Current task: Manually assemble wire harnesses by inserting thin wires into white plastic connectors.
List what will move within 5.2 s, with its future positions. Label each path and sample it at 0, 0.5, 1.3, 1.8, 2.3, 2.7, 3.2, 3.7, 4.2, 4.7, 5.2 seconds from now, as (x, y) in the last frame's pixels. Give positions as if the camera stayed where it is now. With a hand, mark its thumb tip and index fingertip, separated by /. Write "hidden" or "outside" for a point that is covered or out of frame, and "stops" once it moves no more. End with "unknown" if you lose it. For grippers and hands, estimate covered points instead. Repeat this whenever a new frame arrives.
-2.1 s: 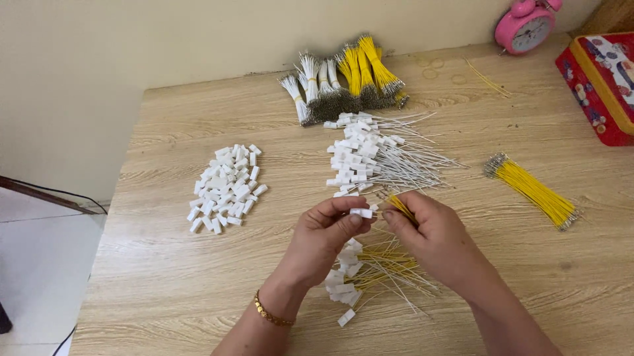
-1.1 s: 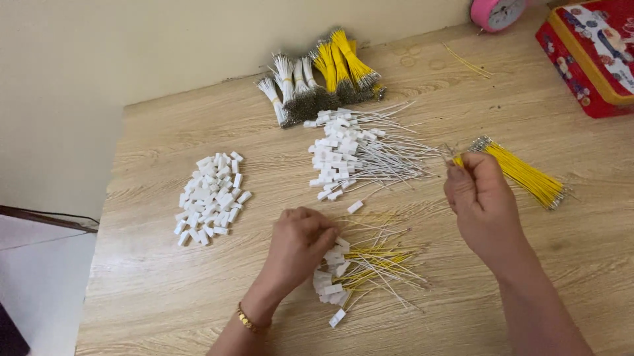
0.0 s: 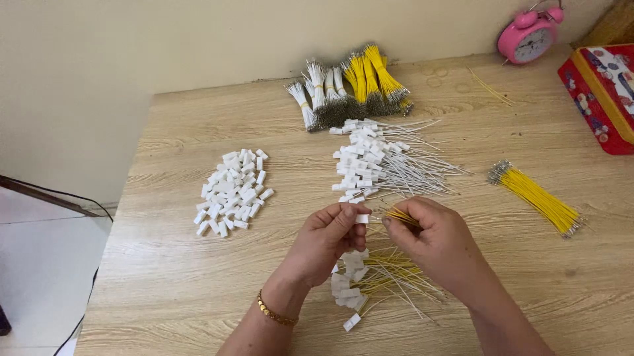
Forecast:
small bunch of yellow wires: (398, 215) (395, 214) (376, 223) (428, 182) (408, 201) (390, 203) (394, 214) (392, 215) (387, 213) (379, 220) (427, 188)
white connector with wire: (362, 219) (364, 223) (360, 229) (336, 225) (336, 225) hidden hidden hidden hidden hidden hidden
white connector with wire: hidden hidden hidden hidden hidden (350, 206) (359, 219) (356, 218) (360, 223) (357, 232) hidden
left hand: (351, 209)/(367, 213) (354, 214)/(367, 217) (353, 223)/(361, 224) (346, 198)/(339, 185) (342, 192)/(343, 182) (348, 214)/(351, 202) (361, 220)/(364, 215) (349, 220)/(354, 209) (351, 223)/(356, 216) (350, 232)/(355, 228) (362, 194)/(359, 182)
right hand: (393, 228)/(389, 228) (383, 227)/(386, 233) (373, 232)/(371, 235) (430, 185)/(419, 193) (393, 211)/(394, 214) (384, 204)/(375, 217) (377, 223)/(374, 224) (382, 228)/(378, 225) (381, 229)/(381, 232) (373, 230)/(377, 244) (415, 195)/(411, 199)

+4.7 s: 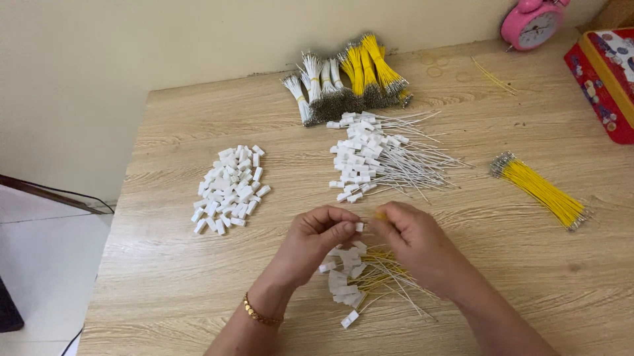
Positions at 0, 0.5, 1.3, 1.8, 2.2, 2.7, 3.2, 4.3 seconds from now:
small bunch of yellow wires: (380, 215) (429, 181) (402, 201) (400, 209) (401, 207) (386, 212) (383, 213) (422, 187)
white connector with wire: hidden hidden (354, 207) (360, 209) (356, 212) (360, 216) (364, 221) (339, 218)
left hand: (351, 227)/(356, 223) (364, 188)/(361, 176) (362, 217)/(363, 201) (362, 217)/(363, 212) (354, 214)/(355, 205) (351, 213)/(358, 205) (356, 219)/(362, 210) (375, 160)/(378, 149)
right hand: (374, 224)/(379, 239) (417, 189)/(413, 193) (382, 214)/(379, 206) (377, 212)/(374, 208) (383, 220)/(383, 214) (375, 220)/(370, 216) (377, 224)/(378, 227) (419, 192)/(411, 192)

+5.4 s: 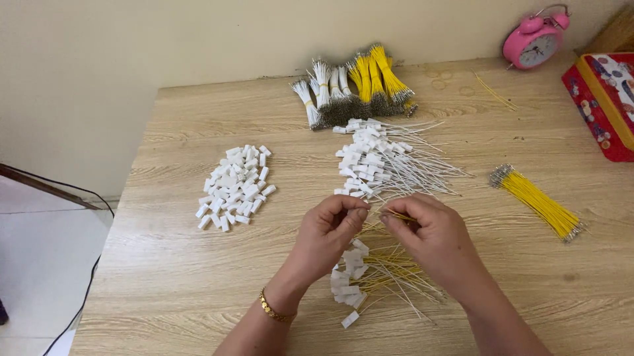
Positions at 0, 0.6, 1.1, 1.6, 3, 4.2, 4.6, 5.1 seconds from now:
small bunch of yellow wires: (399, 216) (396, 217) (392, 213) hidden (391, 220) (395, 216) (388, 216) (420, 190)
white connector with wire: (363, 209) (362, 216) (368, 217) (357, 228) hidden hidden hidden hidden
white connector with wire: hidden hidden hidden hidden (363, 213) (361, 217) (371, 219) (343, 224)
left hand: (362, 214)/(368, 208) (356, 213)/(363, 204) (362, 218)/(368, 211) (362, 226)/(366, 217) (362, 215)/(367, 213) (357, 219)/(360, 207) (368, 220)/(371, 209) (341, 203)/(349, 195)
right hand: (387, 221)/(381, 216) (385, 224)/(379, 222) (384, 220)/(384, 225) (396, 211)/(382, 214) (385, 224)/(377, 220) (384, 224)/(378, 221) (385, 220)/(381, 224) (418, 195)/(414, 187)

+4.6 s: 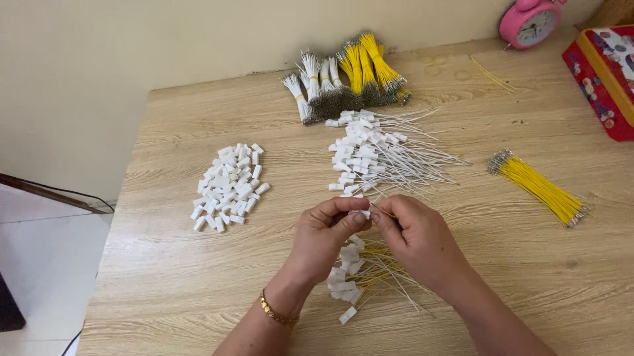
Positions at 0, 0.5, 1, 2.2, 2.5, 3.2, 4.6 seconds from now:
small bunch of yellow wires: (382, 211) (414, 183) (408, 195) (383, 212) hidden hidden hidden
white connector with wire: (363, 215) (334, 221) (334, 221) hidden hidden hidden hidden
white connector with wire: hidden hidden (349, 169) (361, 212) (363, 216) (356, 225) hidden
left hand: (362, 216)/(365, 205) (337, 199)/(344, 191) (344, 172)/(347, 166) (352, 212)/(361, 202) (352, 213)/(360, 205) (347, 227)/(353, 219) (360, 201)/(357, 194)
right hand: (379, 215)/(375, 219) (412, 189)/(408, 181) (400, 205)/(393, 195) (388, 216)/(382, 220) (385, 218)/(381, 224) (374, 229)/(372, 230) (510, 168)/(508, 160)

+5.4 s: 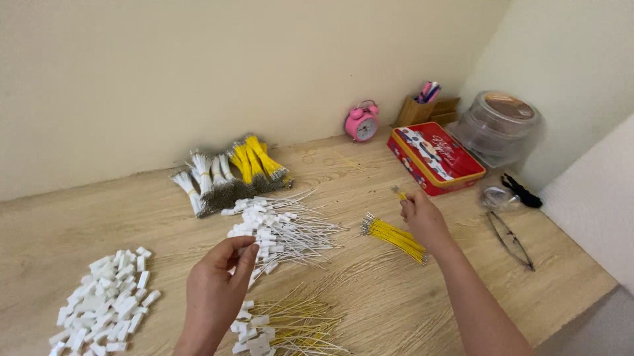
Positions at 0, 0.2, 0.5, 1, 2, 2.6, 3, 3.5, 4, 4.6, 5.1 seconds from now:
small bunch of yellow wires: (401, 196) (402, 198) (406, 191) (299, 217) (287, 233) (282, 235) (287, 231) (292, 228) (284, 232) (311, 201) (303, 210)
white connector with wire: (246, 250) (245, 248) (244, 243) (248, 245) (255, 248) (257, 247) (258, 246) (251, 243) (257, 247) (270, 277) hidden
left hand: (254, 252)/(253, 246) (253, 252)/(252, 245) (253, 251)/(249, 234) (259, 247)/(267, 236) (252, 248)/(257, 252) (255, 248)/(260, 249) (256, 250)/(262, 251) (242, 244)/(255, 232) (247, 245)/(256, 239) (267, 276)/(270, 271) (251, 291)/(242, 286)
right hand: (404, 202)/(403, 203) (403, 204)/(403, 205) (410, 194)/(409, 203) (298, 227)/(295, 229) (278, 248)/(274, 245) (272, 248)/(271, 247) (276, 244)/(272, 244) (280, 239)/(281, 244) (276, 246)/(276, 246) (306, 208)/(301, 218) (288, 227)/(293, 224)

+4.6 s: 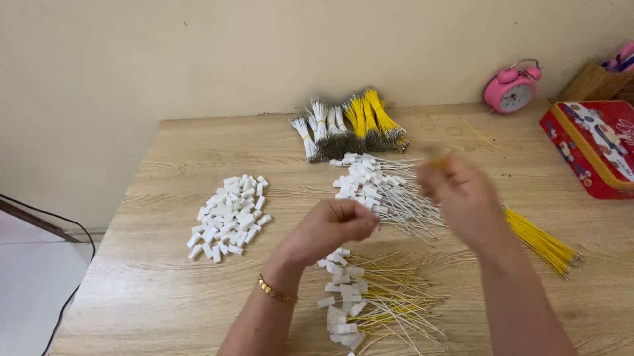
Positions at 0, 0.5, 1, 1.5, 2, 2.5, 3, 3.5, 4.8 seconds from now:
small bunch of yellow wires: (438, 162) (426, 170) (404, 191) (393, 197) (389, 194) (386, 200) (456, 152) (439, 165) (404, 187)
white connector with wire: hidden hidden hidden hidden hidden hidden hidden (367, 175) (376, 195)
left hand: (374, 227)/(376, 223) (345, 239)/(337, 233) (354, 198)/(357, 185) (359, 204)/(362, 185) (359, 203)/(363, 189) (367, 203)/(366, 193) (347, 254)/(345, 250) (361, 185)/(368, 176) (375, 197)/(376, 191)
right hand: (430, 169)/(421, 178) (405, 185)/(410, 182) (386, 205)/(384, 200) (383, 211)/(381, 206) (385, 207)/(383, 208) (383, 210)/(380, 203) (449, 151)/(441, 164) (432, 167)/(421, 176) (388, 199)/(386, 198)

